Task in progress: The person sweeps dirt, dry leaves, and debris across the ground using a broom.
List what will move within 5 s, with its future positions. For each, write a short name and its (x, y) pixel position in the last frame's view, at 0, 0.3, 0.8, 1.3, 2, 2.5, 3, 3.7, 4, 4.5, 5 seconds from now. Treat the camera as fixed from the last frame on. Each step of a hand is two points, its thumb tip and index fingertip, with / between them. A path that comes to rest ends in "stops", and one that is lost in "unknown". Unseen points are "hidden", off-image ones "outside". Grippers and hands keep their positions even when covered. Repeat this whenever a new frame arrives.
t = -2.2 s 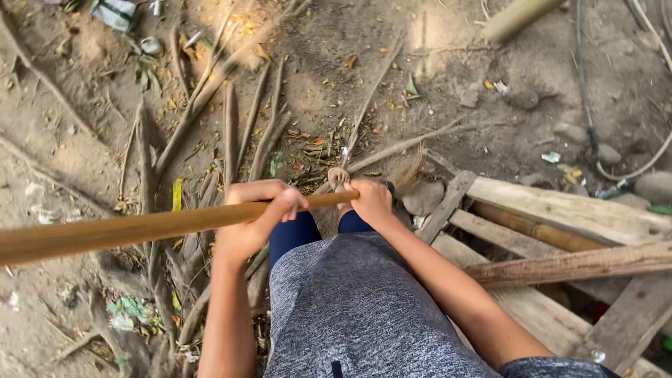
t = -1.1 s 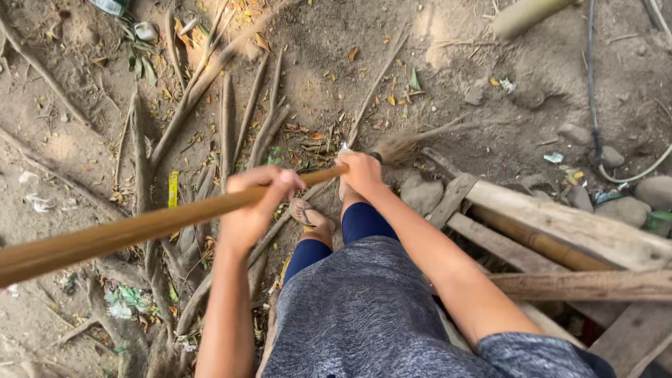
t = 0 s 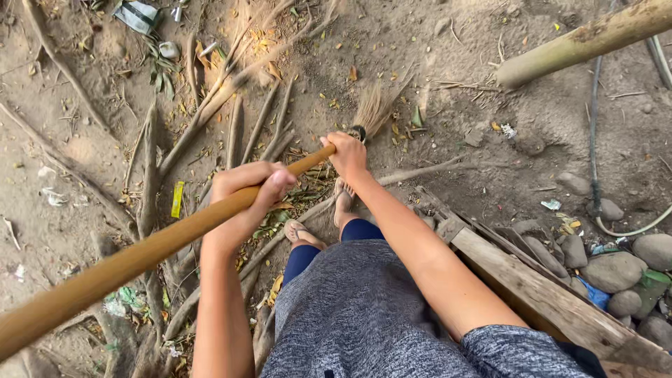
straw broom with wooden handle: (301, 166) (327, 198) (319, 184) (276, 176) (272, 92) (269, 46) (204, 61) (261, 54) (311, 95) (448, 60) (473, 5)
left hand: (285, 177)/(289, 186) (308, 197)/(312, 208) (301, 192)/(292, 205) (227, 200)/(227, 225) (218, 53)/(218, 83) outside/(223, 17) (143, 16)/(162, 45) (223, 22)/(238, 32) (309, 97)/(332, 101) (517, 38)/(524, 25) (540, 3)/outside
right hand: (323, 141)/(330, 147) (356, 178)/(362, 184) (345, 172)/(350, 166) (311, 164)/(314, 157) (308, 104)/(316, 108) (304, 57)/(316, 66) (235, 62)/(250, 63) (271, 52)/(281, 50) (292, 80)/(296, 72) (396, 68)/(392, 72) (415, 13)/(412, 19)

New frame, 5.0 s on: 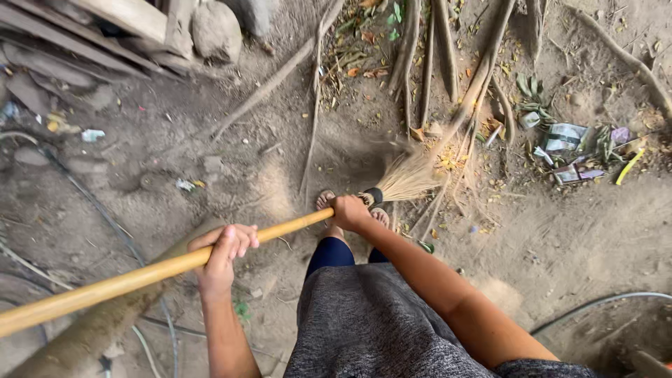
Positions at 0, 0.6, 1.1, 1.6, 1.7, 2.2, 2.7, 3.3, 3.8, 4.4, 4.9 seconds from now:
straw broom with wooden handle: (286, 228) (324, 275) (322, 279) (305, 243) (292, 242) (248, 143) outside outside outside outside (364, 23)
pile of dry leaves and debris: (359, 50) (359, 50) (359, 50) (359, 50) (359, 50) (359, 50) (359, 50) (359, 50) outside outside outside
left hand: (229, 226)/(234, 252) (288, 293)/(298, 313) (322, 352)/(325, 352) (254, 261)/(269, 273) (236, 266)/(248, 279) (162, 167)/(173, 190) outside outside outside outside outside
right hand: (329, 216)/(330, 212) (354, 257)/(356, 248) (322, 241)/(314, 238) (341, 223)/(340, 218) (329, 221)/(331, 217) (291, 118)/(304, 114) outside outside outside (351, 15)/(348, 17) (361, 26)/(365, 22)

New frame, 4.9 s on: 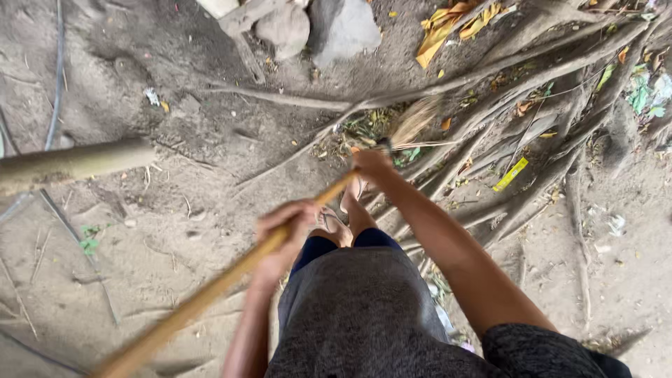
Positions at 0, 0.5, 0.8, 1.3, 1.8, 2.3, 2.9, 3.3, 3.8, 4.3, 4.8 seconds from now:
straw broom with wooden handle: (328, 195) (339, 236) (272, 274) (376, 252) (353, 344) (345, 341) (392, 300) outside (353, 301) (343, 314) (350, 343)
pile of dry leaves and debris: (362, 131) (317, 206) (313, 230) (326, 240) (327, 298) (314, 277) (280, 347) (278, 296) (268, 250) stops
left hand: (310, 211)/(315, 203) (299, 282)/(308, 278) (238, 346)/(242, 339) (364, 305)/(367, 300) outside outside outside/(381, 370) outside outside/(338, 367) outside outside
right hand: (351, 167)/(357, 167) (378, 198)/(383, 198) (303, 228)/(300, 228) (390, 213)/(386, 213) (379, 267)/(381, 273) (354, 290)/(358, 289) (407, 247)/(405, 246) (326, 349)/(327, 352) (358, 241)/(361, 239) (349, 253)/(350, 251) (365, 275)/(364, 274)

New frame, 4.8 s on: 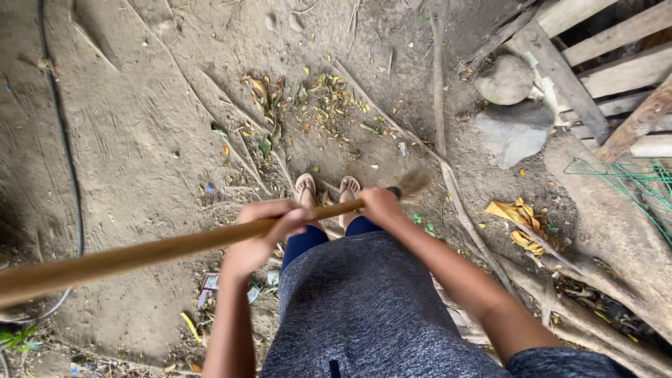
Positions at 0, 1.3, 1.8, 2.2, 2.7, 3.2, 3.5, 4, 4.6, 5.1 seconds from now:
straw broom with wooden handle: (331, 211) (360, 166) (314, 167) (276, 170) (127, 191) (212, 161) (188, 190) (226, 179) (237, 112) (137, 185)
pile of dry leaves and debris: (299, 107) (299, 107) (311, 97) (287, 86) (220, 63) (195, 48) (164, 24) (157, 31) (94, 28) outside
left hand: (301, 215)/(309, 219) (367, 178)/(372, 182) (316, 178)/(319, 179) (230, 158)/(240, 164) (6, 188)/(34, 199) (146, 156)/(159, 154) (82, 203)/(112, 207) (164, 185)/(179, 183) (173, 111)/(187, 112) (22, 233)/(45, 231)
right hand: (361, 207)/(360, 206) (381, 164)/(377, 166) (327, 153)/(326, 155) (316, 167)/(310, 165) (192, 175)/(190, 176) (242, 149)/(247, 149) (243, 162)/(243, 164) (251, 162)/(252, 161) (271, 91)/(281, 88) (195, 154)/(197, 155)

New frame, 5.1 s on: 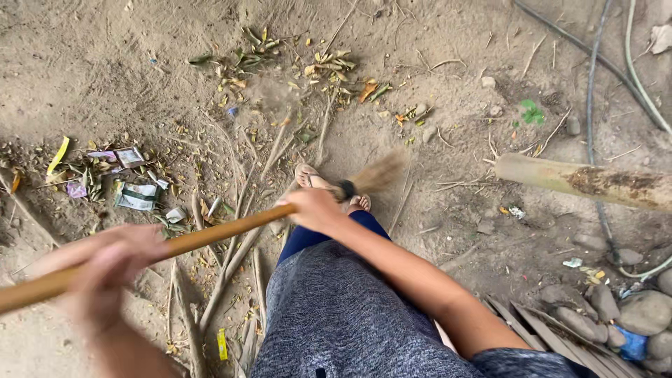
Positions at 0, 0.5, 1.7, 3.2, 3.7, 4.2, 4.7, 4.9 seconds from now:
straw broom with wooden handle: (229, 229) (179, 235) (281, 194) (324, 109) (307, 103) (172, 148) (187, 205) (199, 211)
pile of dry leaves and debris: (320, 73) (263, 66) (262, 53) (262, 53) (262, 53) (226, 25) (219, 43) (226, 48)
left hand: (108, 249)/(128, 263) (68, 289)/(99, 300) (252, 215)/(255, 218) (312, 97)/(316, 102) (262, 99)/(274, 101) (70, 165)/(100, 182) (120, 247)/(133, 256) (115, 273)/(138, 277)
right hand: (285, 211)/(283, 210) (235, 191)/(241, 188) (303, 177)/(311, 182) (335, 105)/(335, 100) (339, 102)/(339, 99) (219, 124)/(226, 122) (210, 174)/(218, 171) (231, 166)/(238, 160)

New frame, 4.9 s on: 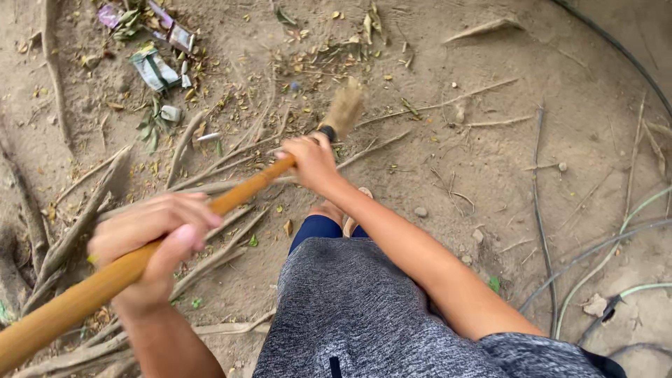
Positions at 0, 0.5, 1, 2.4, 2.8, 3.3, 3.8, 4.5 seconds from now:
straw broom with wooden handle: (248, 189) (318, 227) (397, 187) (220, 33) (394, 3) outside outside outside
pile of dry leaves and debris: (331, 53) (331, 53) (331, 53) outside (244, 29) stops
left hand: (195, 225)/(201, 236) (314, 268)/(318, 268) (387, 190)/(391, 193) outside/(191, 14) outside outside outside outside
right hand: (282, 159)/(290, 159) (324, 199)/(330, 198) (410, 181)/(414, 183) (241, 35)/(248, 37) (431, 28)/(432, 28) (305, 3)/(302, 5) outside outside

